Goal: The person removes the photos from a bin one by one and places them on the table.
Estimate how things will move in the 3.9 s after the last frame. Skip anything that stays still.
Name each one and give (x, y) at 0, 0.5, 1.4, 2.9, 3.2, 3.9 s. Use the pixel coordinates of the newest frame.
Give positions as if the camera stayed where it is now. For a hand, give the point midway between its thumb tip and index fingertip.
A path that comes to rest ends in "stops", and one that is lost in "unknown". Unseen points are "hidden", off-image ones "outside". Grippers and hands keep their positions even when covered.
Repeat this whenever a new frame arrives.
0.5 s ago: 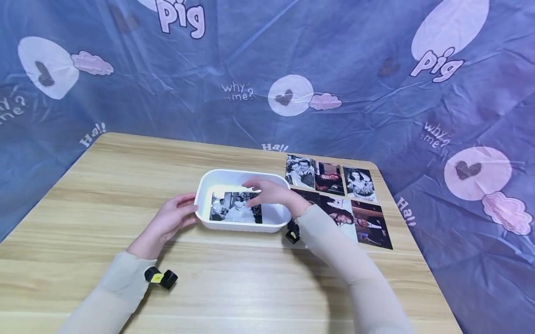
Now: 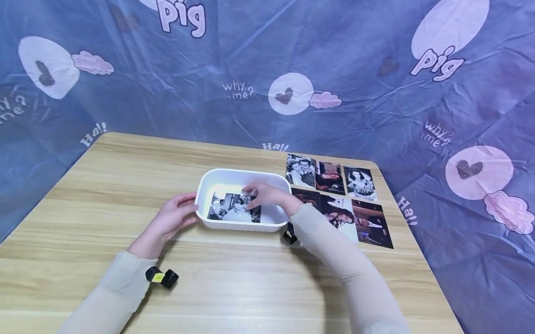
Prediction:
black-and-white photo of a woman in a gown: (235, 207) (239, 209) (240, 199) (334, 210) (332, 229) (326, 241)
right hand: (248, 200) (249, 200) (256, 187) (358, 211) (356, 230) (347, 232)

